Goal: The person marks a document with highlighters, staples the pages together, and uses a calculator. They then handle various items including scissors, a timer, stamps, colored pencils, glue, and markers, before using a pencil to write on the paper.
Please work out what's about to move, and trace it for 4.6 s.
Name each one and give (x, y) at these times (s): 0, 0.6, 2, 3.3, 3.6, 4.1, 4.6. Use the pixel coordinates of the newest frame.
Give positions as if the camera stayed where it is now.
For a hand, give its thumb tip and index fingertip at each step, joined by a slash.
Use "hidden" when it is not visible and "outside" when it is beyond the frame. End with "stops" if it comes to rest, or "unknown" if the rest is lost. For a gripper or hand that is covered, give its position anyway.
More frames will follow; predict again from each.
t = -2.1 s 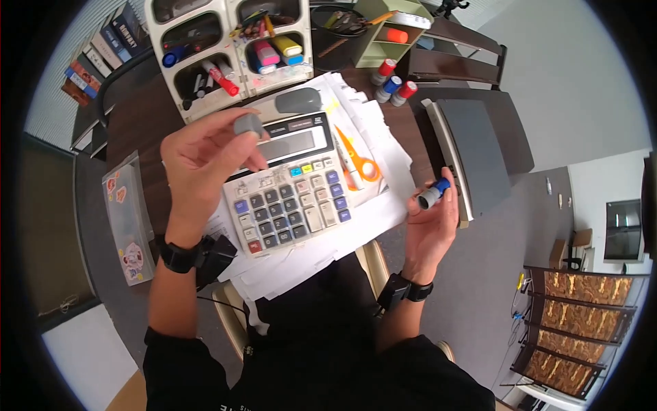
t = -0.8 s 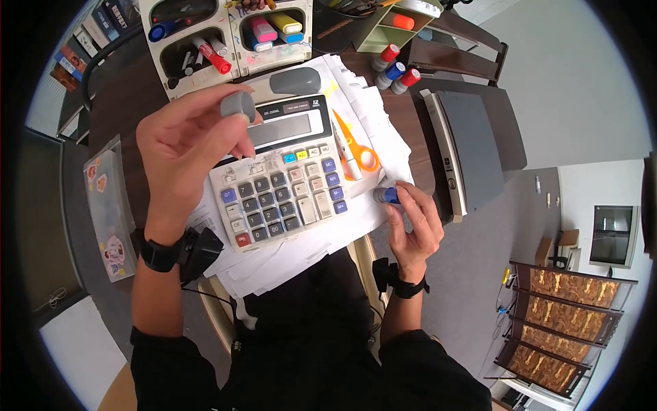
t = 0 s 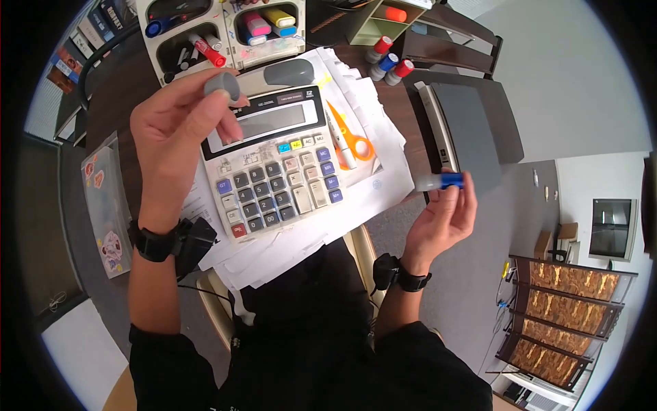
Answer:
blue and gray stamp: (441, 182) (444, 186) (470, 201) (435, 191) (445, 195) (357, 166) (330, 169)
gray stamp cap: (222, 87) (220, 88) (217, 88) (213, 87) (209, 87) (279, 145) (292, 160)
left hand: (215, 101)/(230, 72) (210, 97)/(229, 72) (206, 98)/(224, 70) (196, 93)/(216, 66) (194, 96)/(214, 65) (274, 168)/(288, 123) (285, 185)/(297, 140)
right hand: (451, 188)/(465, 171) (458, 190)/(450, 172) (478, 211)/(471, 202) (448, 196)/(448, 180) (460, 195)/(447, 176) (377, 176)/(383, 149) (327, 187)/(360, 167)

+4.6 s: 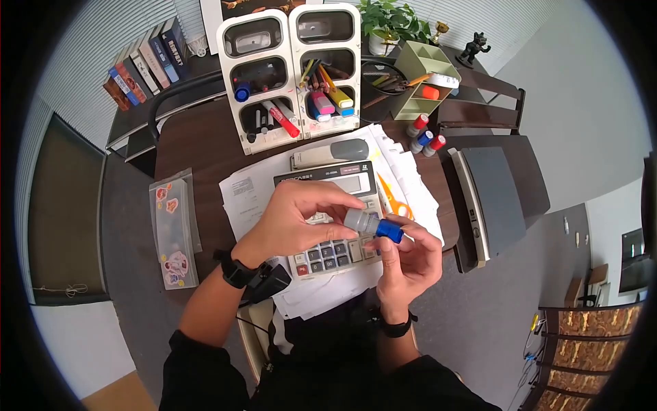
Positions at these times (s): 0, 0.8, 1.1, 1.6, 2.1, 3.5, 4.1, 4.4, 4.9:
blue and gray stamp: (382, 228) (334, 207) (313, 194) (313, 215) (328, 214) (332, 231) (325, 229) (316, 215) (318, 216)
gray stamp cap: (355, 220) (316, 188) (300, 172) (317, 195) (329, 212) (333, 229) (326, 226) (316, 213) (318, 214)
red and gray stamp: (435, 145) (435, 145) (434, 145) (447, 213) (364, 234) (357, 252) (360, 255) (363, 236) (369, 235)
gray stamp cap: (428, 151) (428, 151) (428, 151) (427, 213) (344, 221) (338, 243) (337, 243) (339, 228) (346, 226)
left hand: (349, 238)/(359, 206) (308, 181)/(326, 187) (280, 154)/(308, 167) (332, 190)/(342, 200) (357, 231)/(359, 217) (355, 269)/(362, 237) (353, 266)/(360, 234) (354, 246)/(357, 215) (355, 250)/(361, 215)
right hand: (379, 241)/(402, 228) (451, 181)/(462, 163) (437, 148)/(443, 132) (449, 218)/(460, 199) (360, 242)/(388, 226) (358, 259)/(391, 241) (360, 265)/(393, 245) (367, 246)/(387, 232) (365, 248)/(386, 232)

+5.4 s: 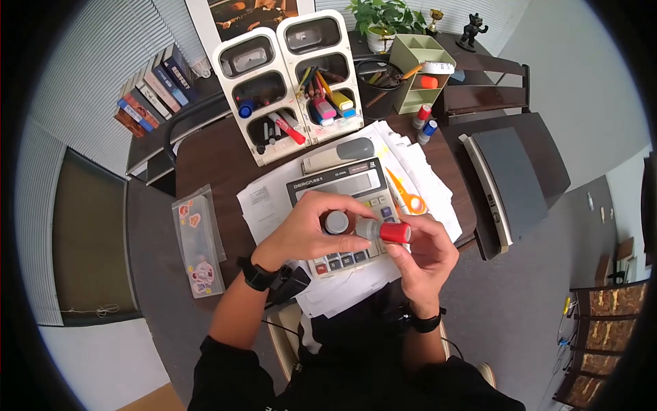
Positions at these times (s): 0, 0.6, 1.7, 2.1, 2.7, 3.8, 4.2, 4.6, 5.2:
blue and gray stamp: (336, 223) (326, 222) (309, 206) (309, 204) (312, 204) (312, 204) (310, 205) (317, 208) (316, 207)
gray stamp cap: (336, 221) (325, 220) (308, 204) (308, 203) (311, 203) (311, 203) (310, 204) (317, 207) (315, 207)
red and gray stamp: (387, 231) (479, 209) (424, 237) (428, 237) (440, 233) (430, 230) (434, 229) (442, 222) (479, 215)
gray stamp cap: (364, 228) (356, 224) (343, 200) (342, 198) (342, 199) (341, 200) (341, 200) (351, 206) (351, 209)
left hand: (368, 250)/(373, 220) (360, 240)/(356, 224) (336, 208)/(346, 199) (339, 207)/(345, 202) (340, 202)/(350, 201) (339, 206)/(349, 201) (338, 209)/(348, 201) (352, 223)/(361, 201) (355, 229)/(358, 198)
right hand: (384, 248)/(403, 218) (484, 216)/(490, 201) (420, 241)/(430, 230) (422, 243)/(439, 232) (428, 238)/(447, 226) (423, 238)/(443, 228) (427, 236)/(449, 233) (441, 228)/(464, 211) (489, 223)/(489, 200)

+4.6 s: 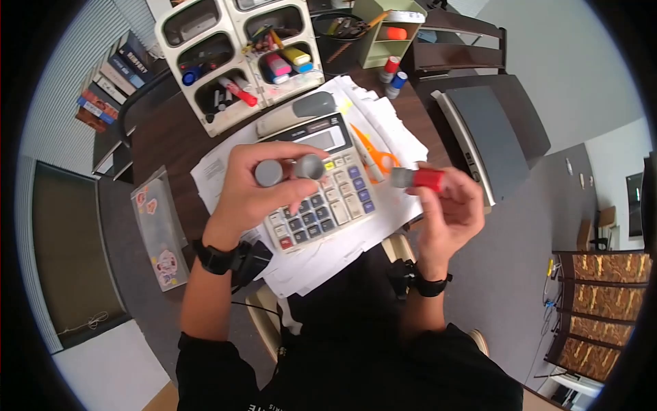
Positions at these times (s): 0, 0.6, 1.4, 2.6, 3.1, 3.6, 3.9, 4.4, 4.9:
blue and gray stamp: (269, 174) (267, 173) (267, 173) (285, 182) (285, 182) (287, 182) (284, 177) (255, 161) (256, 162)
gray stamp cap: (269, 173) (266, 172) (266, 172) (285, 181) (285, 181) (287, 181) (283, 176) (255, 160) (256, 161)
red and gray stamp: (419, 180) (462, 172) (463, 171) (370, 186) (359, 189) (354, 191) (392, 174) (417, 108) (414, 110)
gray stamp cap: (309, 167) (307, 170) (305, 170) (328, 186) (331, 186) (329, 186) (368, 170) (411, 116) (409, 116)
left hand: (311, 187)/(320, 160) (315, 194)/(318, 157) (315, 194)/(316, 156) (330, 214)/(332, 175) (329, 213)/(331, 174) (331, 214)/(333, 175) (327, 204)/(329, 149) (301, 163)/(306, 136) (301, 165)/(308, 141)
right hand: (419, 187)/(445, 167) (474, 180)/(472, 155) (482, 175)/(466, 158) (376, 197)/(390, 167) (356, 205)/(376, 176) (347, 207)/(370, 179) (388, 188)/(411, 163) (416, 112)/(421, 98) (437, 99)/(443, 80)

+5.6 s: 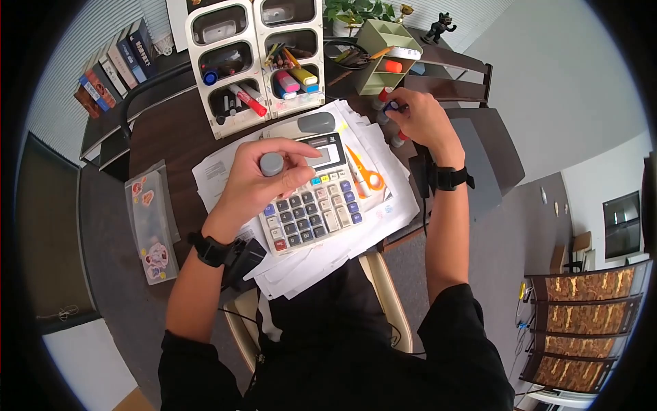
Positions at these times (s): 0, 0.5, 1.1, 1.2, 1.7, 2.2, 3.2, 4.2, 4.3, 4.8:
blue and gray stamp: (272, 164) (274, 167) (272, 166) (273, 165) (290, 176) (291, 177) (274, 164) stops
gray stamp cap: (272, 163) (274, 165) (272, 164) (273, 164) (289, 175) (291, 176) (273, 162) stops
blue and gray stamp: (388, 111) (392, 124) stops
red and gray stamp: (382, 98) (382, 98) (385, 94) (391, 91) (360, 183) (350, 179) (426, 190) (407, 203) (406, 203) (401, 200)
gray stamp cap: (378, 104) (378, 104) (379, 99) (375, 108) (340, 179) (328, 178) (312, 160) stops
left hand: (310, 174)/(316, 158) (314, 176)/(320, 161) (311, 174)/(318, 160) (311, 173)/(318, 159) (325, 191)/(329, 153) (329, 197)/(329, 170) (312, 170)/(316, 153) (307, 166)/(313, 151) (307, 164)/(313, 149) (307, 172)/(313, 153)
right hand: (393, 113)/(391, 102) (394, 113)/(397, 105) (388, 98)/(389, 89) (393, 93)/(395, 85) (368, 193)/(375, 172) (347, 190)/(367, 161) (424, 193)/(443, 178) (401, 209)/(414, 199) (400, 209)/(414, 199) (396, 207)/(407, 199)

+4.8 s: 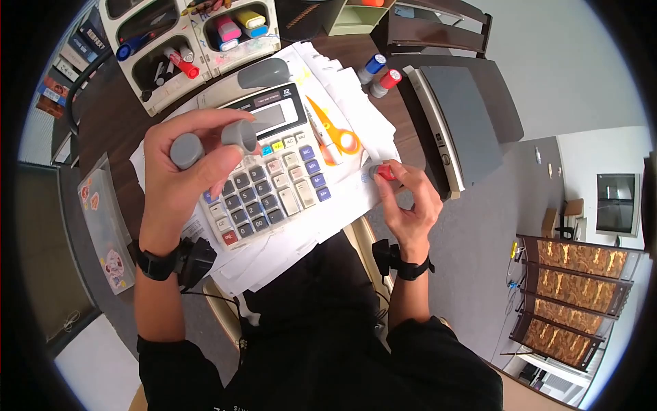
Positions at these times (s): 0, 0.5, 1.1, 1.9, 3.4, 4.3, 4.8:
red and gray stamp: (383, 172) (384, 172) (385, 174) (420, 192) (399, 196) (356, 202) (358, 200)
gray stamp cap: (239, 137) (232, 127) (229, 125) (233, 124) (234, 127) stops
left hand: (235, 152)/(247, 120) (226, 139)/(240, 110) (223, 138)/(240, 108) (227, 135)/(243, 109) (230, 137)/(244, 111) (231, 140)/(245, 118) (233, 137)/(248, 116)
right hand: (377, 177)/(392, 167) (379, 178)/(394, 169) (381, 178)/(394, 170) (416, 197)/(442, 189) (397, 197)/(421, 183) (348, 207)/(366, 195) (351, 206)/(368, 194)

